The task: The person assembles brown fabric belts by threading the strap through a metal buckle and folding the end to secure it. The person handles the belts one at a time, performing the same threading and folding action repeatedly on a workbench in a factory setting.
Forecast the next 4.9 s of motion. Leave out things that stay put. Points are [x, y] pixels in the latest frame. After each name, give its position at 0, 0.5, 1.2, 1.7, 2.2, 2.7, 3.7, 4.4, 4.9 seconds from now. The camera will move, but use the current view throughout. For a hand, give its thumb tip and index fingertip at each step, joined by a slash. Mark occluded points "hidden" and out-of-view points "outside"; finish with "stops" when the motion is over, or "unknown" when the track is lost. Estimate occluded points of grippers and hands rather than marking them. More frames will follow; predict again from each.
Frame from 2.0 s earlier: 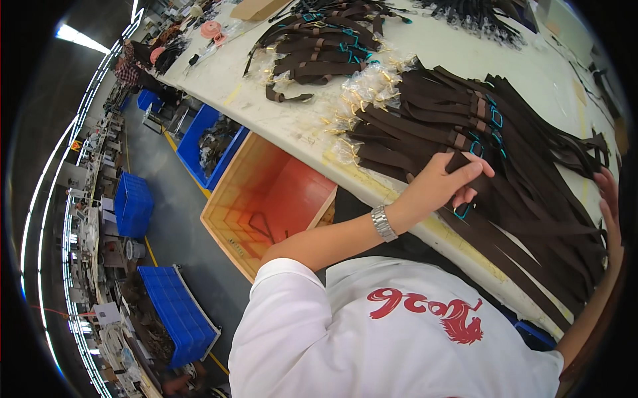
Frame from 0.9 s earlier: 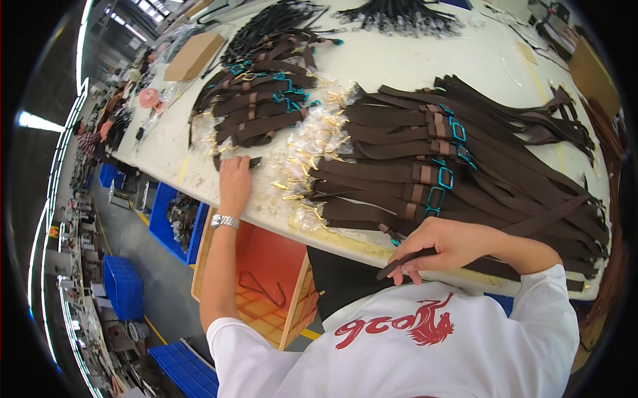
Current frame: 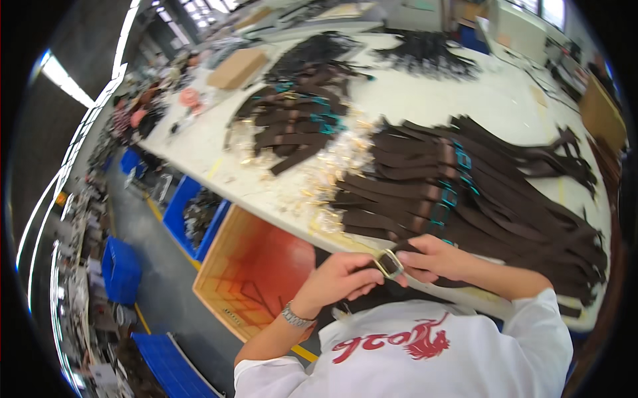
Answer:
long brown fabric strap: [469, 279] [497, 279] [505, 280] [495, 289] [487, 291] [493, 290] [481, 305] [481, 304] [490, 299]
short brown strap with metal buckle: [371, 266] [411, 254] [432, 256] [434, 275] [420, 282] [394, 269] [394, 311] [392, 306] [389, 309]
left hand: [375, 275]/[375, 281] [397, 261]/[396, 267] [408, 258]/[410, 260] [419, 287]/[428, 258] [417, 293]/[419, 265] [389, 287]/[386, 250] [385, 331]/[392, 302] [386, 327]/[390, 298] [392, 324]/[399, 299]
right hand: [398, 253]/[390, 267] [419, 248]/[417, 252] [433, 258]/[430, 259] [436, 270]/[438, 273] [417, 278]/[419, 280] [422, 263]/[411, 284] [398, 317]/[398, 333] [396, 314]/[396, 330] [401, 309]/[400, 325]

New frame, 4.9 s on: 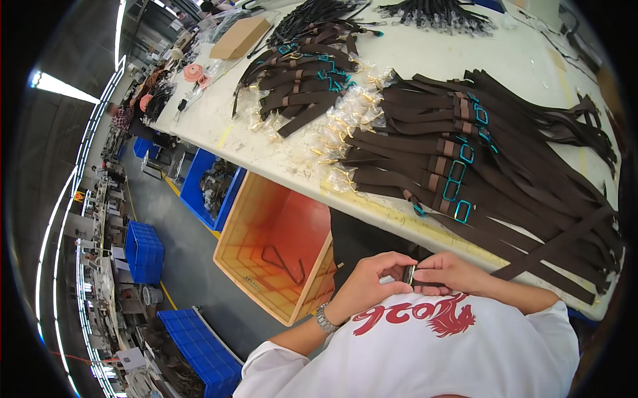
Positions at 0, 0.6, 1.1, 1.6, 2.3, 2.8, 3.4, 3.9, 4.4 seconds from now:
long brown fabric strap: [508, 272] [511, 275] [484, 260] [514, 261] [493, 249] [474, 257] [465, 256] stops
short brown strap with metal buckle: [403, 275] [404, 267] [390, 264] [394, 259] [383, 275] [378, 282] [381, 292] [375, 299] [371, 301]
left hand: [407, 291]/[415, 264] [409, 285]/[415, 255] [387, 275]/[393, 252] [367, 255]/[369, 250] [347, 298]/[349, 286] [349, 289]/[353, 281] [375, 288]/[374, 290] [369, 298]/[370, 298] [364, 300]/[366, 305]
right hand: [416, 275]/[415, 292] [416, 269]/[416, 269] [401, 271]/[399, 271] [388, 280]/[391, 274] [389, 301]/[374, 281] [388, 285]/[384, 283] [394, 293]/[389, 290] [388, 295]/[386, 295] [387, 299]/[384, 298]

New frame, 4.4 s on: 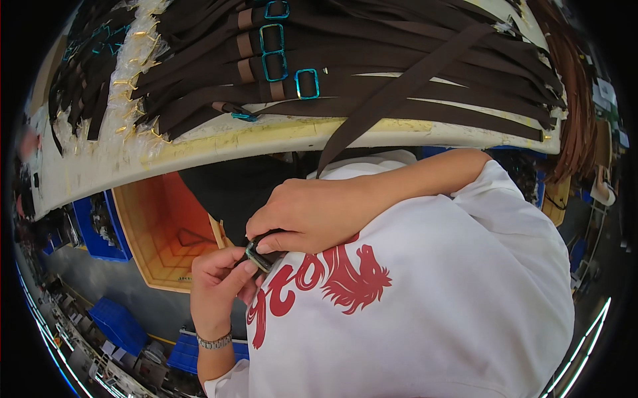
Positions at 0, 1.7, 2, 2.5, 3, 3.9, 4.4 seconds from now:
long brown fabric strap: [339, 141] [339, 134] [325, 141] [326, 139] [320, 143] [327, 146] [331, 144]
short brown strap with metal buckle: [256, 261] [254, 234] [246, 236] [262, 240] [239, 226] [252, 224] [255, 218]
left hand: [251, 262]/[257, 264] [249, 232]/[261, 236] [242, 239]/[261, 245] [256, 240]/[269, 251] [235, 231]/[252, 238] [250, 232]/[265, 239] [250, 228]/[262, 233]
right hand: [267, 253]/[268, 248] [274, 249]/[242, 221] [268, 251]/[227, 220] [282, 250]/[238, 227] [256, 242]/[231, 212] [275, 242]/[244, 216] [271, 233]/[248, 208]

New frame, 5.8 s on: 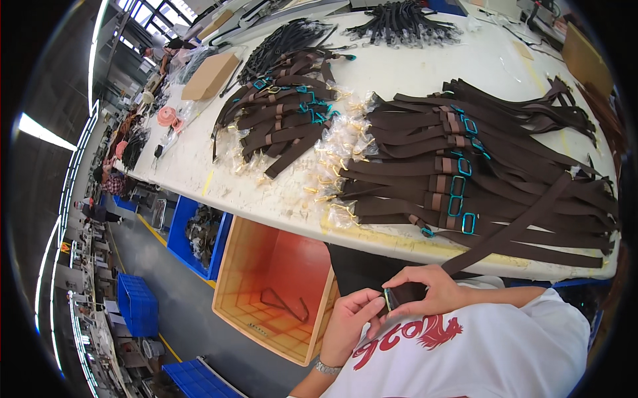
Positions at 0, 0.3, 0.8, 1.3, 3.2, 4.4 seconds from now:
long brown fabric strap: [461, 263] [462, 262] [475, 257] [482, 258] [501, 245] [502, 248]
short brown strap with metal buckle: [386, 300] [397, 300] [411, 296] [419, 299] [396, 305] [412, 218]
left hand: [381, 301]/[388, 304] [392, 301]/[393, 301] [405, 296]/[409, 304] [417, 300]/[417, 309] [387, 289]/[393, 288] [408, 253]/[411, 250]
right hand: [396, 317]/[388, 288] [404, 316]/[394, 288] [416, 311]/[409, 282] [427, 317]/[416, 289] [418, 305]/[404, 287] [432, 216]/[397, 214]

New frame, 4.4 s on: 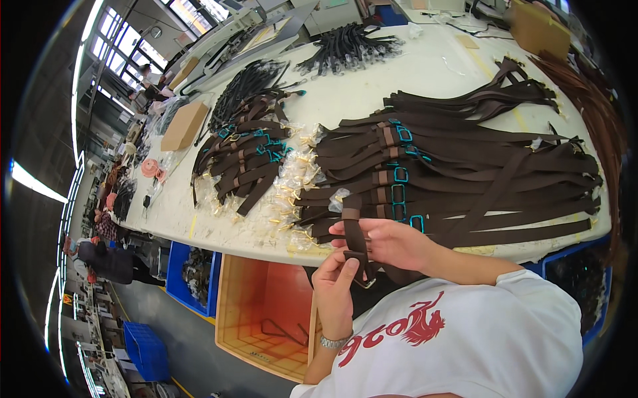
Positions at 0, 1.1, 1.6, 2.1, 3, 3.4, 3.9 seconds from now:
long brown fabric strap: [449, 242] [447, 252] [447, 258] [449, 257] [460, 257] [458, 258] [445, 268]
short brown strap with metal buckle: [353, 231] [367, 233] [366, 239] [365, 240] [364, 293] [340, 292] [341, 319]
left hand: [356, 261]/[360, 259] [371, 268]/[372, 267] [371, 266]/[373, 267] [367, 266]/[362, 264] [351, 302]/[342, 295] [322, 296]/[334, 306] [324, 308]/[332, 308]
right hand: [367, 225]/[339, 230] [361, 253]/[365, 256] [362, 240]/[356, 254] [363, 244]/[349, 261] [354, 287]/[364, 304] [362, 301]/[358, 276] [364, 316]/[368, 310]

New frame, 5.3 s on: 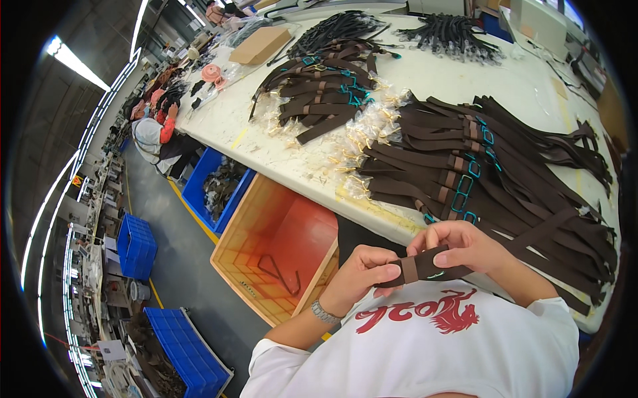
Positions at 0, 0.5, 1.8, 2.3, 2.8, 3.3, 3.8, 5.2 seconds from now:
long brown fabric strap: [513, 247] [517, 239] [529, 251] [494, 257] [543, 222] [577, 216] [565, 210] [565, 210]
short brown strap with metal buckle: [407, 270] [396, 283] [404, 281] [406, 296] [393, 204] [458, 147] [478, 148] [478, 148]
long brown fabric strap: hidden hidden hidden hidden hidden hidden [570, 157] [529, 146]
left hand: [398, 268]/[400, 282] [386, 297]/[405, 264] [407, 297]/[406, 282] [416, 295]/[405, 302] [300, 183]/[287, 200] [376, 106]/[353, 114] [404, 123]/[402, 120] [342, 135]/[342, 142]
right hand: [435, 262]/[430, 264] [410, 284]/[426, 297] [471, 291]/[479, 285] [439, 310]/[440, 316] [570, 225]/[562, 237] unknown

